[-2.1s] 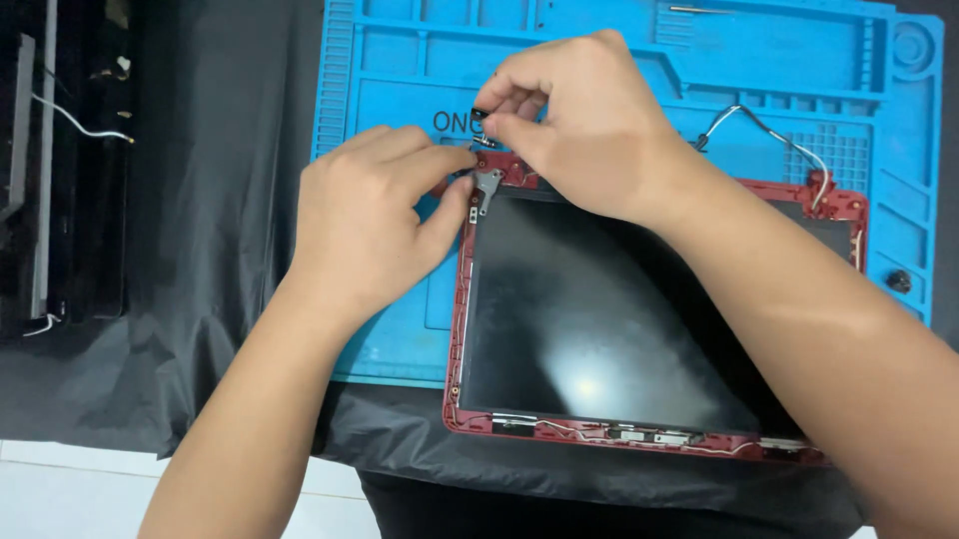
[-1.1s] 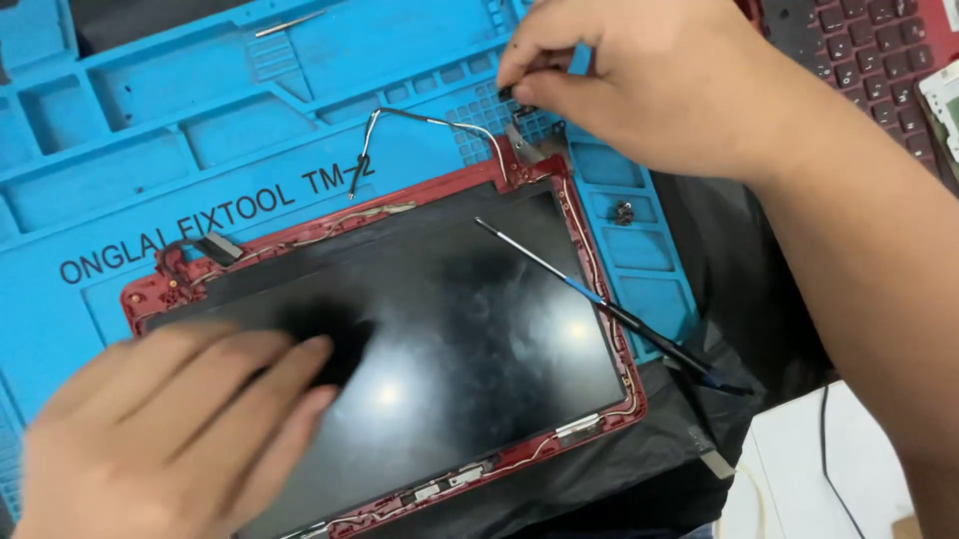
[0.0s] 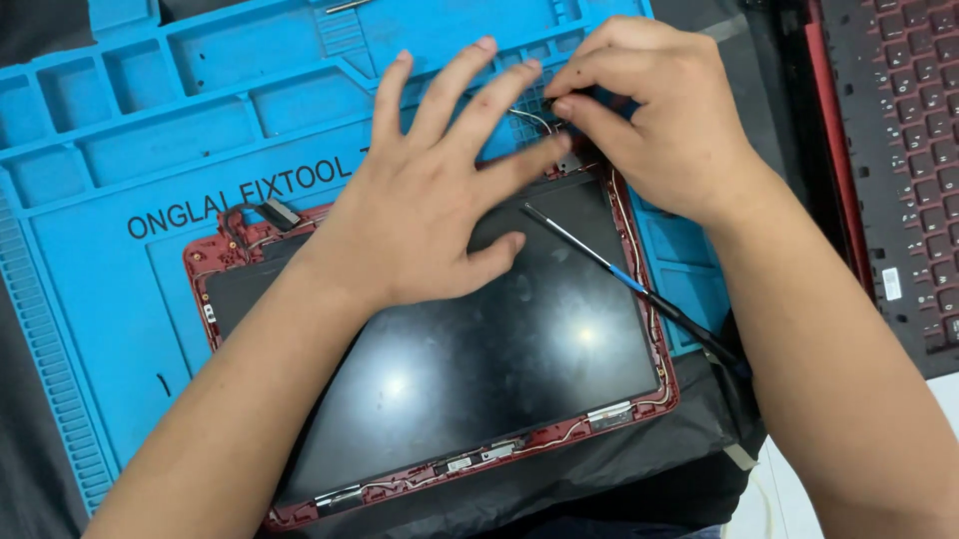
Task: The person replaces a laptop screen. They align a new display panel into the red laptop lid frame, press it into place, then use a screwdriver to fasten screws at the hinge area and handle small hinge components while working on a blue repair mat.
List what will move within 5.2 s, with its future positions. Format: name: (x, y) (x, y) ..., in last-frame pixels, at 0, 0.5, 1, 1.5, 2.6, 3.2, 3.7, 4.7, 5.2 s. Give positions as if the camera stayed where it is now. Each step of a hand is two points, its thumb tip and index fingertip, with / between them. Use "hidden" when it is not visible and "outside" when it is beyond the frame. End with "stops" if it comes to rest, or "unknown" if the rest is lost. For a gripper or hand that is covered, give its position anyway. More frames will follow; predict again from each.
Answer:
metal laptop hinge with black bracket: (569, 132) (568, 128) (586, 122) stops
black screwdriver with blue tape: (640, 290) (640, 290) (640, 290) (640, 290) (669, 326) (736, 210) (678, 200) (683, 200) (689, 193)
left hand: (515, 242)/(548, 138) (536, 268)/(556, 158) (549, 266)/(557, 152) (544, 277)/(561, 158) (649, 251)/(702, 188) (626, 231)/(644, 209) (635, 218)/(636, 207) (642, 214)/(646, 188) (623, 176)/(609, 169)
right hand: (570, 105)/(563, 93) (589, 112)/(579, 80) (593, 162)/(580, 71) (641, 169)/(641, 57) (704, 342)/(712, 317) (684, 260)/(704, 210) (658, 230)/(675, 201) (667, 222)/(682, 219) (659, 232)/(675, 196)

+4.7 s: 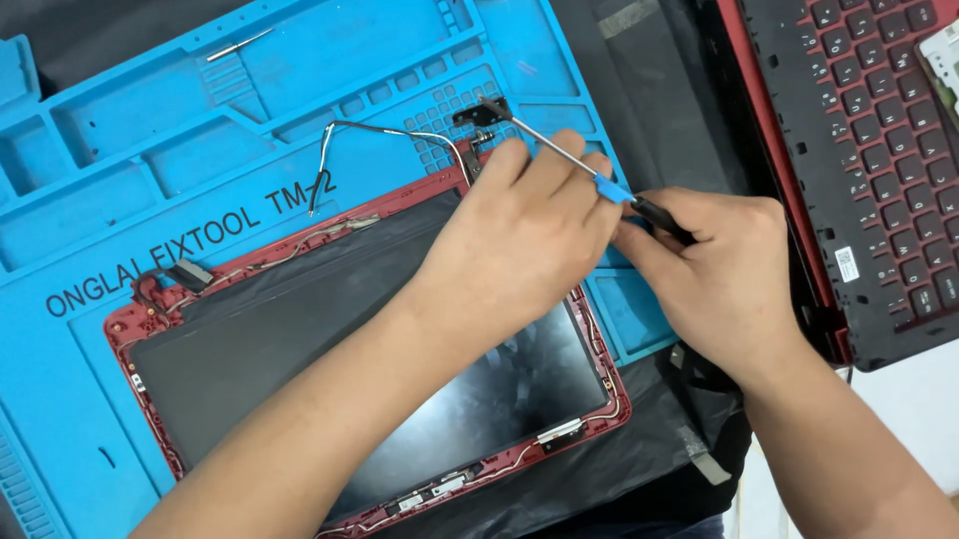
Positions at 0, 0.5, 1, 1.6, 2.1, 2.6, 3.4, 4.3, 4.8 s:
black screwdriver with blue tape: (631, 202) (636, 194) (667, 203) (693, 212) (698, 218) (700, 226) (690, 229) (804, 149) hidden
tiny screw: hidden hidden hidden (495, 91) (501, 110) (502, 124) (513, 155) (531, 136) hidden
left hand: (581, 227)/(581, 199) (546, 192)/(527, 189) (508, 123)/(477, 99) (482, 109)/(451, 93) (484, 115)/(462, 104) (489, 122)/(483, 108) (487, 148)/(495, 138) (477, 138)/(485, 122) (419, 121)/(403, 52)
right hand: (617, 228)/(633, 223) (610, 240)/(624, 198) (695, 228)/(685, 187) (743, 270)/(780, 281) (750, 265)/(787, 285) (766, 267)/(792, 286) (771, 273)/(791, 284) outside/(915, 186) unknown

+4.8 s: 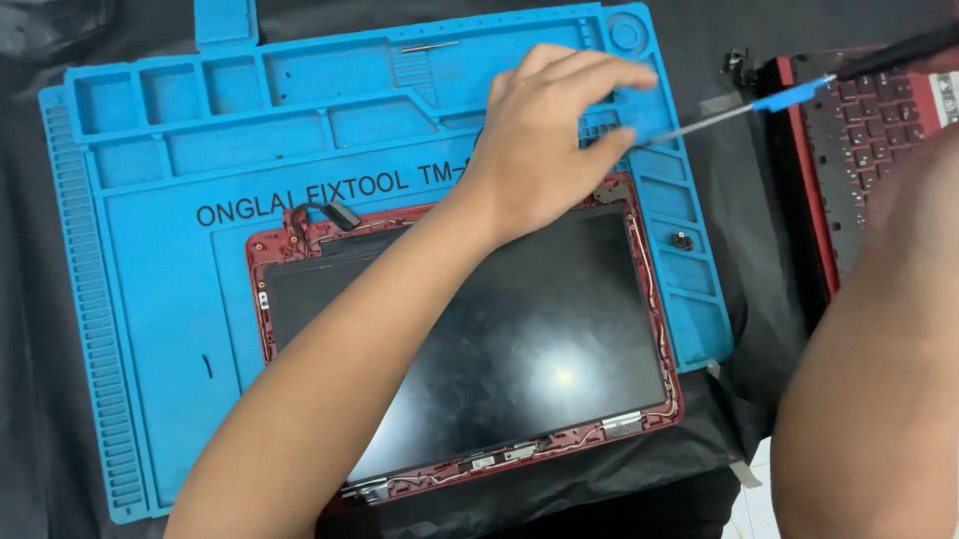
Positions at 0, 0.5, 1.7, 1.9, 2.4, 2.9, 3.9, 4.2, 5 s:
black screwdriver with blue tape: hidden hidden (796, 141) (813, 134) (808, 129) (829, 122) (823, 116) (819, 99) (844, 107)
tiny screw: hidden hidden (641, 196) (631, 194) (633, 191) (629, 171) (616, 166) (628, 166) (644, 178)
left hand: (631, 131)/(648, 76) (626, 185)/(650, 122) (615, 208)/(634, 198) (635, 226)/(637, 202) (642, 214)/(638, 202) (645, 196)/(647, 187) (650, 184)/(653, 180) (646, 190)/(642, 187) (646, 174)/(675, 128)

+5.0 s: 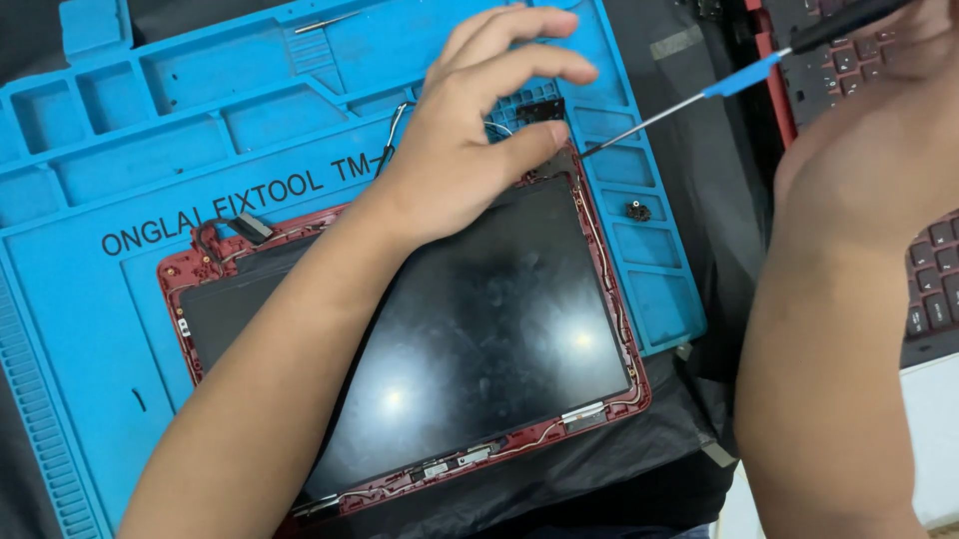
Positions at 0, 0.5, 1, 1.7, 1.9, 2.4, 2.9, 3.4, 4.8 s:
black screwdriver with blue tape: (787, 52) (741, 92) (702, 111) (693, 130) (682, 122) (683, 139) (683, 124) (676, 122) (873, 84)
tiny screw: (581, 156) (591, 178) (578, 181) (572, 186) (576, 185) (572, 187) (572, 188) (575, 188) hidden
left hand: (562, 157)/(585, 102) (551, 175)/(568, 167) (545, 174)/(562, 172) (541, 177)/(560, 175) (542, 177)/(561, 175) (542, 178)/(561, 174) (544, 177)/(562, 174) (544, 175)/(564, 172) (607, 218)/(612, 179)
right hand: (949, 25)/(874, 45) (888, 9)/outside (904, 4)/outside (813, 33)/(793, 47) (815, 31)/(782, 29) (788, 88)/(786, 49) (790, 94)/(776, 61) (751, 85)/(734, 54) (954, 96)/(895, 76)

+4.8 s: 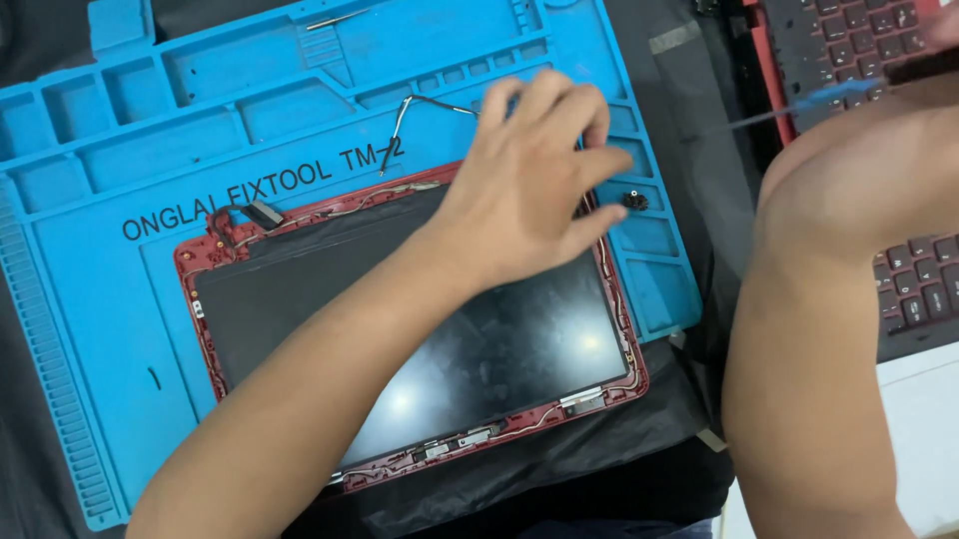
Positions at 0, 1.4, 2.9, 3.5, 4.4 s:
black screwdriver with blue tape: (877, 82) (773, 87) (701, 138) (679, 144) (685, 137)
small magnet with a clump of screws: (634, 199) (657, 114) (629, 99) stops
left hand: (613, 214)/(617, 175) (639, 142)/(635, 71) (550, 128)/(586, 82) (565, 123)/(584, 78) (556, 112)/(580, 84)
right hand: (957, 93)/(899, 74) (646, 139)/(670, 81) (652, 127)/(641, 93) (650, 129)/(642, 95) (628, 127)/(635, 98)

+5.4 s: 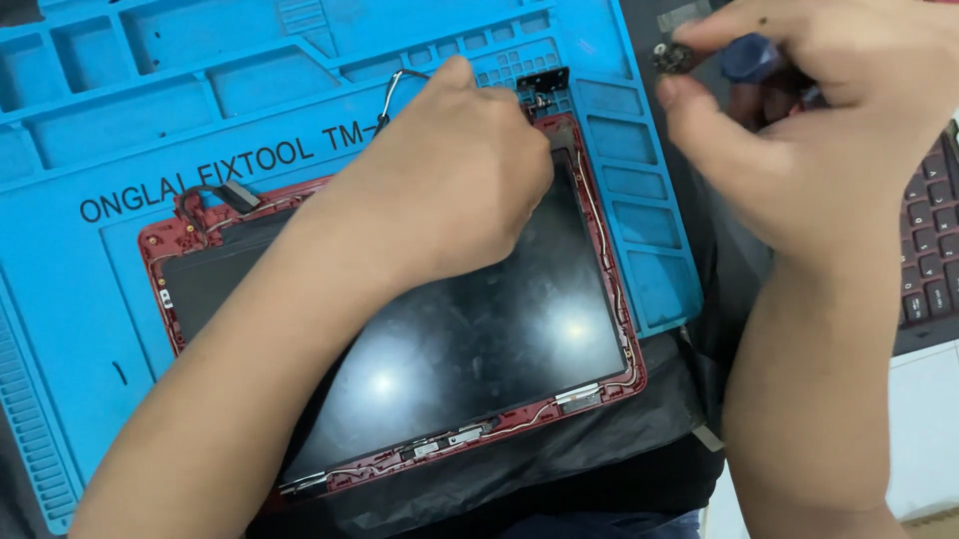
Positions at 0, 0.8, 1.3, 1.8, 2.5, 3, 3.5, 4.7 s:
black screwdriver with blue tape: (757, 63) (805, 106) (732, 141) (768, 126) (731, 153) (725, 94) (698, 144) (818, 127)
small magnet with a clump of screws: (673, 58) (659, 91) (632, 79) (629, 88) (628, 106) (628, 115) (626, 174) (596, 182)
left hand: (514, 193)/(494, 201) (576, 125)/(621, 87) (572, 111)/(600, 72) (568, 114)/(599, 66) (539, 116)/(578, 69) (537, 138)/(568, 83) (548, 134)/(549, 113) (444, 147)/(469, 140)
right hand: (711, 93)/(712, 53) (664, 122)/(685, 86) (653, 100)/(673, 67) (646, 98)/(670, 77) (639, 100)/(652, 83) (653, 125)/(671, 102) (656, 180)/(670, 154) (753, 168)/(743, 162)

